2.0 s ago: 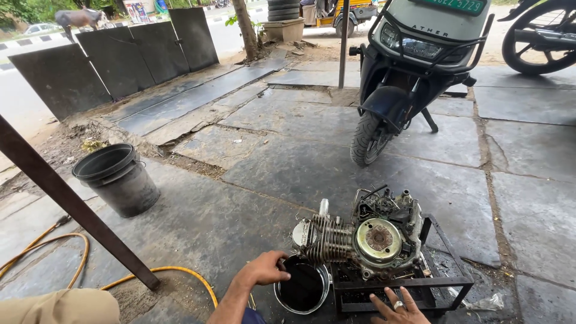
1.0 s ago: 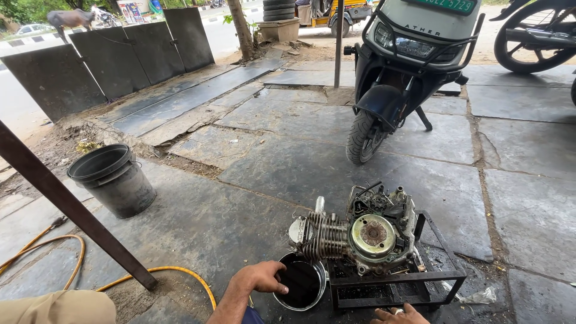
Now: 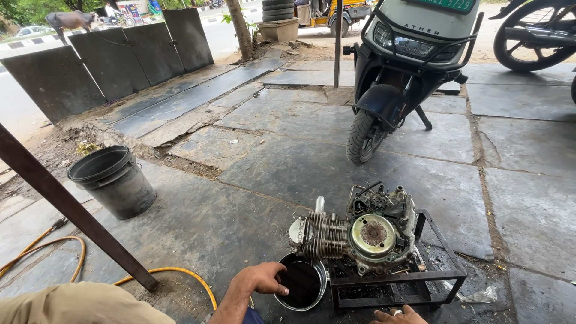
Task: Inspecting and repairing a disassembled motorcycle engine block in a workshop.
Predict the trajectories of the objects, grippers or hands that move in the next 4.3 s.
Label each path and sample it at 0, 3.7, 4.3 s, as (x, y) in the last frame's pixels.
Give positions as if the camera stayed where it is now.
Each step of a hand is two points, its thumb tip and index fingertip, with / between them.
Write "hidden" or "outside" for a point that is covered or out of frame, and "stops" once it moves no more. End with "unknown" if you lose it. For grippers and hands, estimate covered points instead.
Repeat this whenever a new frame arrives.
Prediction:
round steel bowl of dark oil: (301, 282) (310, 275) (309, 275)
right hand: outside/(369, 320) (390, 315)/(384, 307) (390, 317)/(384, 306)

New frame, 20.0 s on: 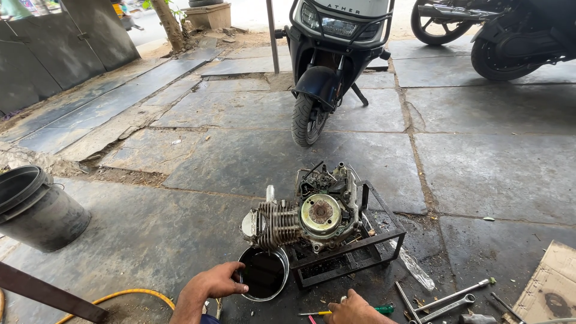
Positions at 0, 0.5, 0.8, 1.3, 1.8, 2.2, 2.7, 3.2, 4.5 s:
right hand: outside/(328, 320) outside/(329, 319) outside/(328, 322) outside/(331, 321) outside/(330, 321) outside/(325, 316) (341, 306)/(330, 300) (340, 320)/(331, 311) (337, 319)/(331, 307)

